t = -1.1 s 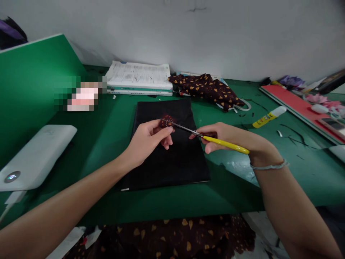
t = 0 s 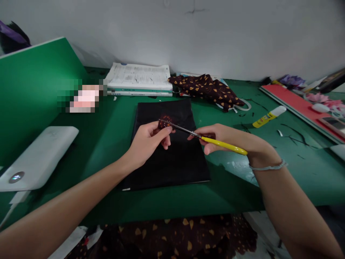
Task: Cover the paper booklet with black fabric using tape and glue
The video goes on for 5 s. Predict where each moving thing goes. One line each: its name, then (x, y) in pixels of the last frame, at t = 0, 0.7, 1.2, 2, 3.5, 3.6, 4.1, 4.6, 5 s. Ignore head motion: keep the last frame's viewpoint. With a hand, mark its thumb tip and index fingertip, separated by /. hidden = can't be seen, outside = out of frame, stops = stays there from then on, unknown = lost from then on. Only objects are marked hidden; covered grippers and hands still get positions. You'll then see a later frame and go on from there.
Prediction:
left hand: (172, 128)/(173, 133) (173, 128)/(173, 134) (172, 128)/(172, 136) (172, 128)/(169, 139) (174, 129)/(175, 139) (174, 129)/(176, 138) (174, 129)/(178, 135) stops
right hand: (200, 154)/(189, 141) (200, 154)/(190, 141) (199, 153)/(191, 142) (199, 154)/(191, 142) (208, 153)/(190, 143) (207, 153)/(191, 144) (206, 154)/(192, 145) (204, 152)/(190, 143) (203, 152)/(190, 144)

